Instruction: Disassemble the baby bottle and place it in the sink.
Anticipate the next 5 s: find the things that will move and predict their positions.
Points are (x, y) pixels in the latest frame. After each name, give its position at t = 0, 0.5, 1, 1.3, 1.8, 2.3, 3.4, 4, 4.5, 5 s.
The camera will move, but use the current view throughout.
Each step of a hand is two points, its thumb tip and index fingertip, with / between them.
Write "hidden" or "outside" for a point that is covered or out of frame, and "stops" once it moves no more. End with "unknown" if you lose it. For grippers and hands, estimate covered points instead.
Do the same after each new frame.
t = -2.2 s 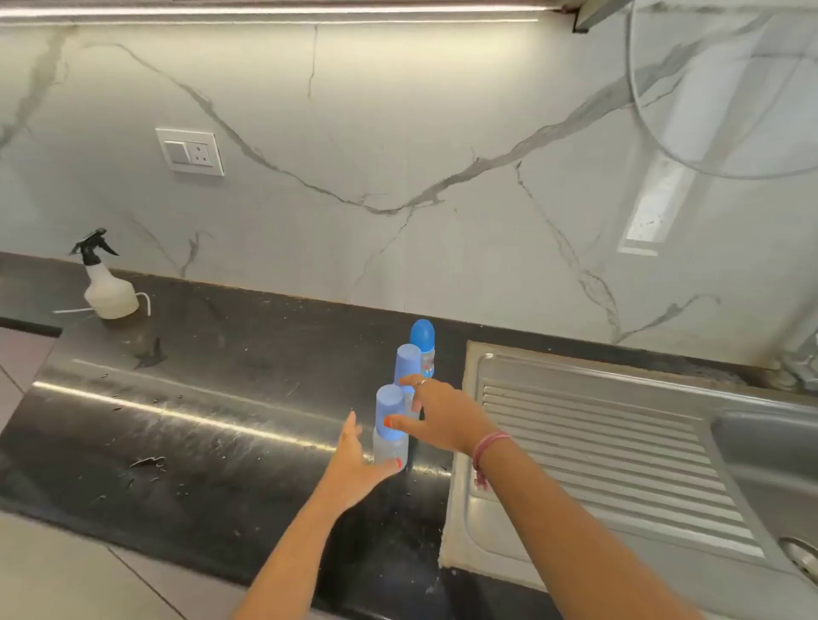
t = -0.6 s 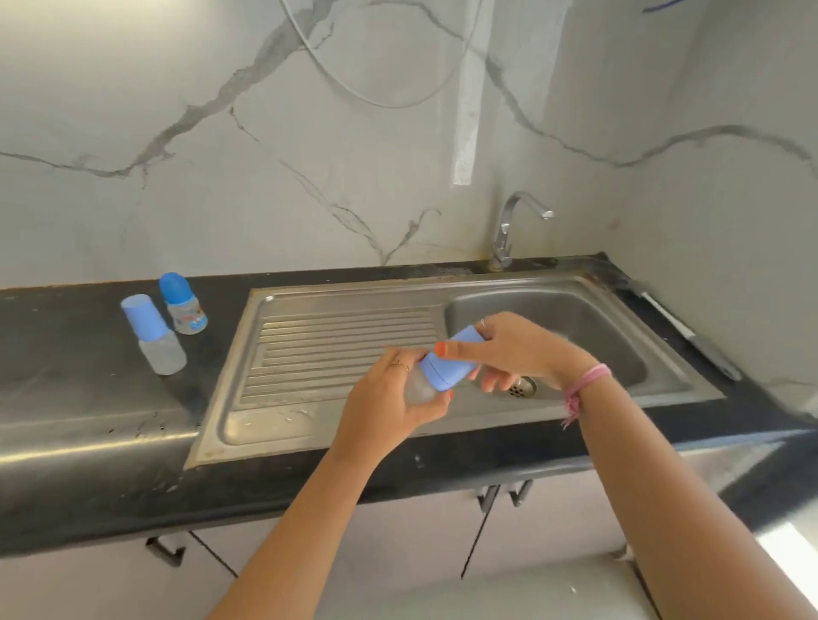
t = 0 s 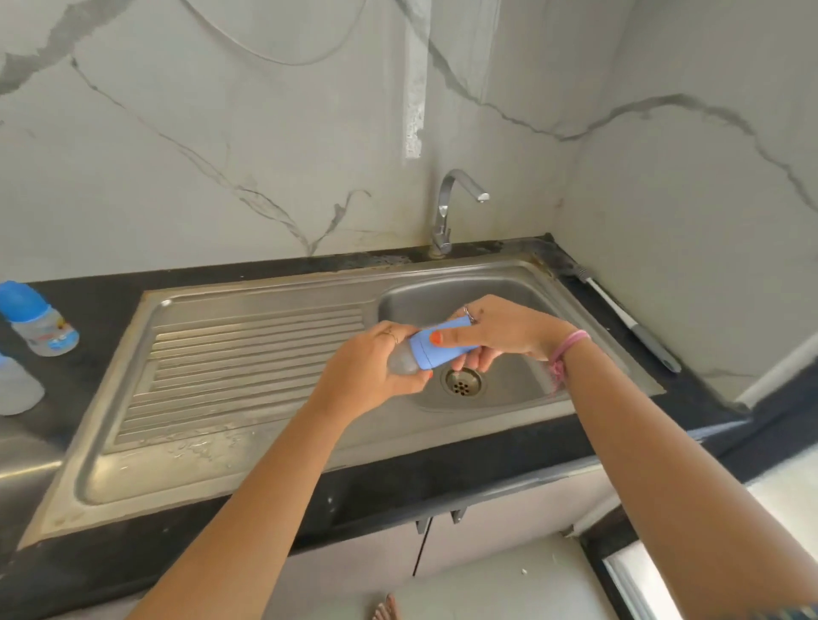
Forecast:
clear baby bottle body: (401, 360) (385, 341) (420, 325) (438, 317) (439, 317) (438, 305) (456, 288) (433, 294) (434, 297) (434, 306)
light blue bottle cap: (449, 339) (500, 280) (518, 397) stops
light blue screw ring: (421, 350) (405, 307) (429, 301) (452, 306) (454, 308) (457, 300) (473, 285) (458, 280) stops
clear silicone nipple: hidden (416, 291) (438, 283) (463, 291) (471, 302) (475, 290) hidden hidden hidden (474, 266)
left hand: (427, 371)/(418, 328) (419, 312)/(410, 320) (448, 308)/(430, 293) (471, 315)/(447, 299) (448, 332)/(428, 308) (451, 320)/(441, 300) (438, 267)/(445, 273) (457, 299)/(443, 295) (457, 308)/(443, 294) (462, 304)/(441, 303)
right hand: (432, 336)/(441, 346) (502, 295)/(486, 272) (527, 400)/(508, 393) (530, 409)/(503, 380) (456, 306)/(451, 302) (459, 298)/(451, 296) (468, 307)/(464, 309) (465, 281)/(459, 267) (467, 287)/(461, 289) (472, 289)/(454, 270)

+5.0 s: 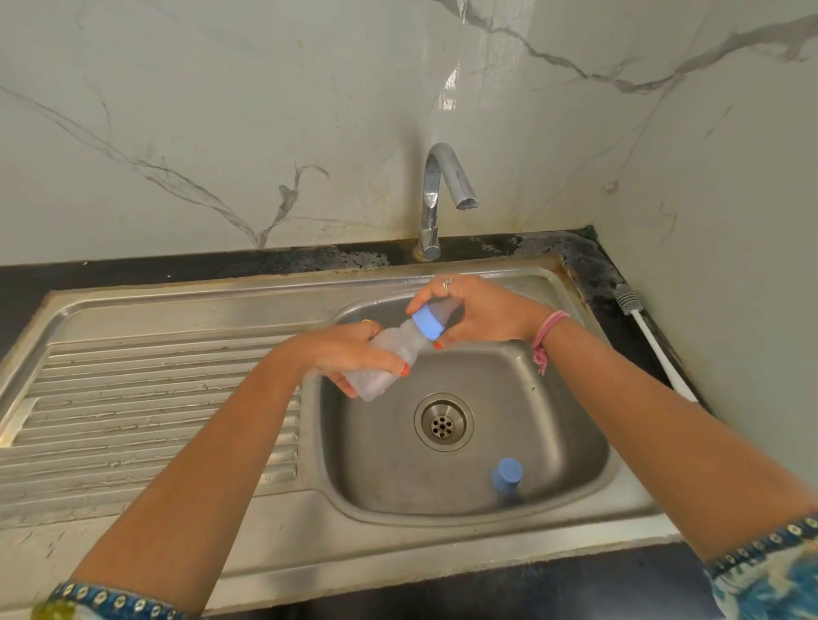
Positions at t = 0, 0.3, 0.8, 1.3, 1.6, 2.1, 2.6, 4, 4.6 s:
clear baby bottle body: (383, 360) (405, 417) hidden hidden hidden hidden hidden (390, 390) (390, 390)
light blue screw ring: (428, 322) (452, 319) (440, 385) (440, 397) (422, 374) (404, 370) (386, 378) (369, 369) (378, 367)
clear silicone nipple: (445, 309) (470, 317) (455, 380) (453, 392) (440, 370) (421, 381) (393, 390) (375, 369) hidden
left hand: (411, 376)/(395, 356) (398, 445)/(399, 400) (382, 466)/(392, 442) (396, 497)/(387, 452) (433, 386)/(427, 358) (414, 368)/(413, 351) (388, 387)/(400, 363) (371, 381)/(371, 349) (377, 358)/(392, 357)
right hand: (436, 345)/(412, 314) (451, 345)/(443, 311) (455, 397)/(433, 372) (449, 409)/(433, 384) (447, 358)/(417, 358) (419, 372)/(406, 351) (394, 379)/(392, 362) (372, 369)/(374, 355) (392, 368)/(376, 353)

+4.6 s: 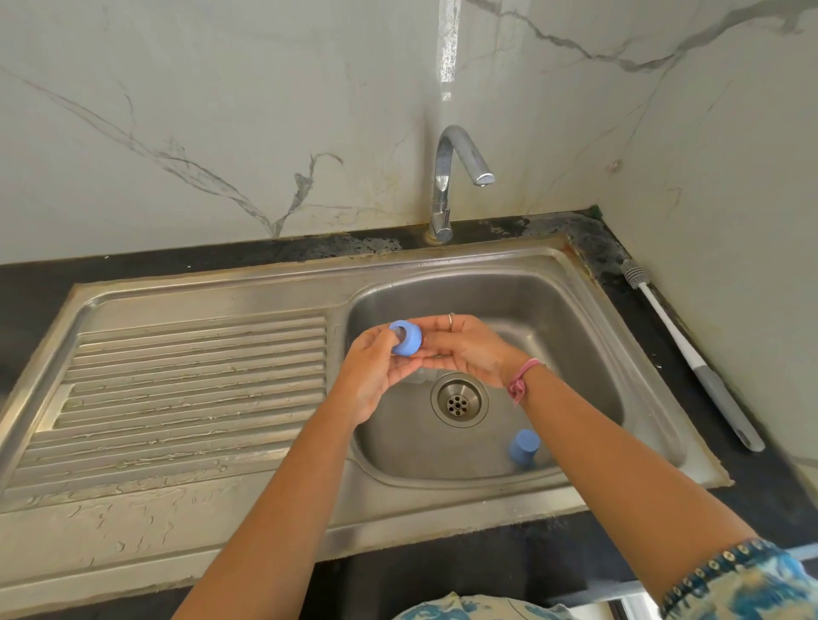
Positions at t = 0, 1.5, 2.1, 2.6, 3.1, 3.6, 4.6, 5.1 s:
light blue screw ring: (405, 337) (393, 430) stops
clear baby bottle body: hidden hidden outside outside outside outside (394, 370) (449, 356)
light blue bottle cap: hidden hidden outside outside outside outside (522, 287) (520, 377)
light blue screw ring: hidden hidden outside outside outside outside (399, 327) (454, 322)
clear silicone nipple: hidden hidden hidden hidden hidden hidden (404, 307) (457, 305)
left hand: (401, 331)/(416, 330) (382, 395)/(386, 386) (314, 367)/(321, 361) outside outside outside (426, 332)/(411, 336) (481, 348)/(455, 333)
right hand: (417, 340)/(400, 327) (445, 396)/(429, 386) (398, 347)/(385, 346) (91, 361)/(75, 358) outside outside (528, 303)/(500, 272) (529, 380)/(512, 370)

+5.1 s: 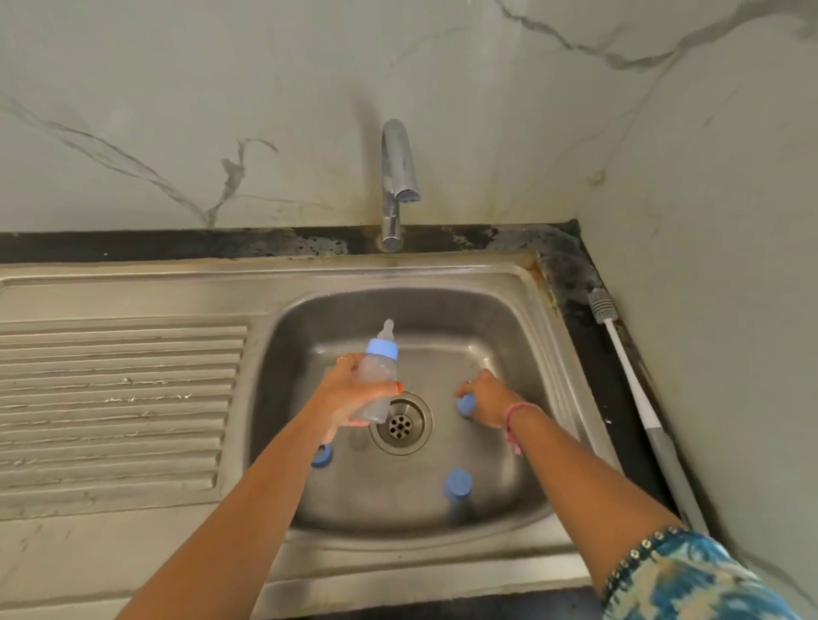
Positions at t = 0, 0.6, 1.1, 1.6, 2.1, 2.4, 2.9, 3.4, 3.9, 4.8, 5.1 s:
clear baby bottle body: (374, 386) (395, 377) (367, 369) (378, 379) (363, 359) (362, 322) (373, 323) (410, 333) (433, 357) hidden hidden
light blue screw ring: (382, 349) (422, 369) (399, 368) (401, 379) (402, 341) (396, 343) (406, 345) (484, 345) (473, 339) (414, 360) (402, 378)
clear silicone nipple: (387, 330) hidden hidden hidden hidden hidden hidden hidden hidden (418, 357) (408, 376)
left hand: (406, 384)/(384, 361) (398, 404)/(394, 355) (371, 396)/(382, 350) (349, 391)/(365, 357) (358, 314)/(410, 384) (335, 315)/(344, 288) (364, 311)/(370, 301) (411, 320)/(391, 330) (425, 347)/(415, 354) (403, 359)/(412, 351) (399, 384)/(408, 367)
right hand: (474, 411)/(460, 396) (409, 344)/(413, 370) (397, 363)/(393, 374) (395, 412)/(403, 405) (396, 335)/(383, 320) (387, 367)/(395, 359) (390, 374)/(402, 366) (456, 356)/(481, 339) (465, 348)/(464, 340) (448, 360)/(433, 342) (418, 382)/(404, 373)

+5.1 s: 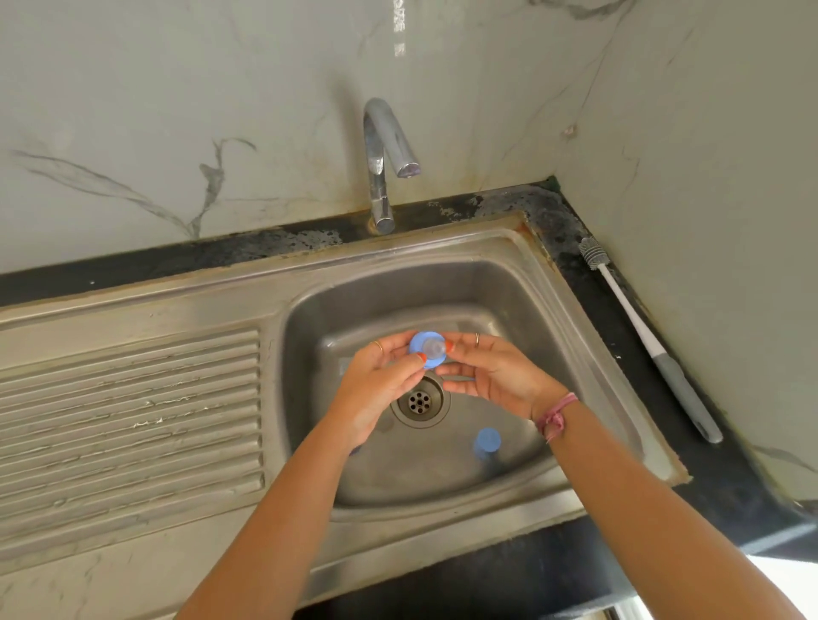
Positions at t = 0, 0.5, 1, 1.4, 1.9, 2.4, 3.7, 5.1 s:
light blue screw ring: (427, 349) (412, 356) (410, 356) (407, 356) (405, 362) (403, 378) (474, 415) (474, 415)
clear silicone nipple: (433, 346) (423, 360) (414, 360) (407, 360) (443, 350) (475, 340) hidden hidden
left hand: (427, 355)/(431, 338) (419, 362)/(415, 346) (406, 359)/(408, 344) (405, 371)/(423, 342) (405, 361)/(414, 341) (401, 388)/(409, 366) (457, 416)/(457, 409) outside
right hand: (445, 350)/(428, 344) (417, 358)/(406, 349) (409, 355)/(406, 349) (403, 355)/(400, 336) (436, 368)/(408, 348) (460, 359)/(458, 327) (519, 387)/(495, 379) outside

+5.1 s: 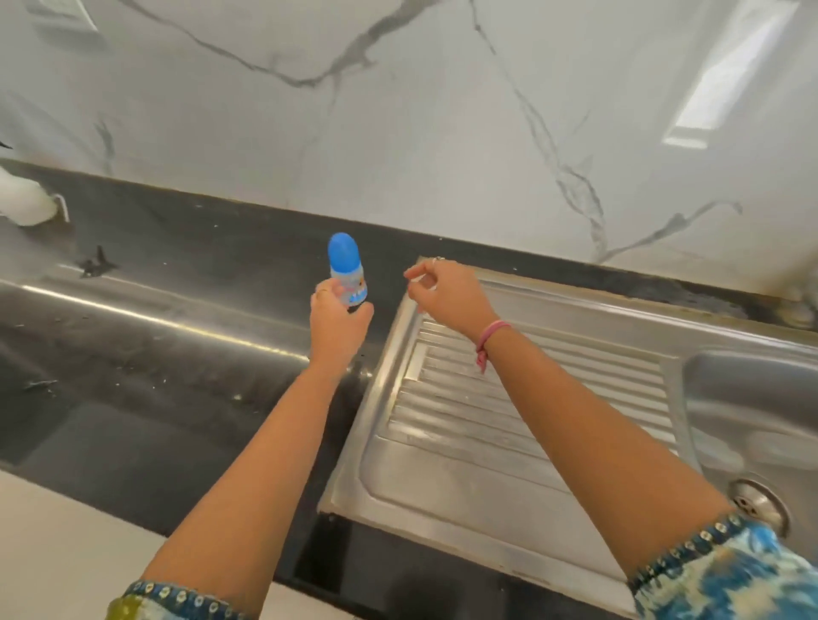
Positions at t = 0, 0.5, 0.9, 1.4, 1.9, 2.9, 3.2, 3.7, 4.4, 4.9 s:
printed baby bottle body: (350, 288) (355, 288) (384, 294) (465, 376) (534, 433) (785, 483) (815, 501) outside outside outside
bright blue domed cap: (343, 249) (348, 253) (405, 262) (524, 350) (684, 422) outside outside stops
sky blue ring with nipple: (345, 266) (350, 271) (394, 280) (483, 360) (558, 420) outside outside outside outside outside
left hand: (371, 304)/(346, 285) (372, 278)/(342, 259) (412, 296)/(388, 268) (490, 389)/(484, 332) (572, 456)/(552, 396) (811, 517)/(775, 456) outside/(792, 469) (806, 537)/(795, 469) outside outside
right hand: (414, 286)/(405, 280) (383, 268)/(380, 255) (390, 260)/(414, 252) (508, 386)/(494, 336) (652, 420)/(656, 388) outside/(802, 561) outside/(791, 565) outside outside outside

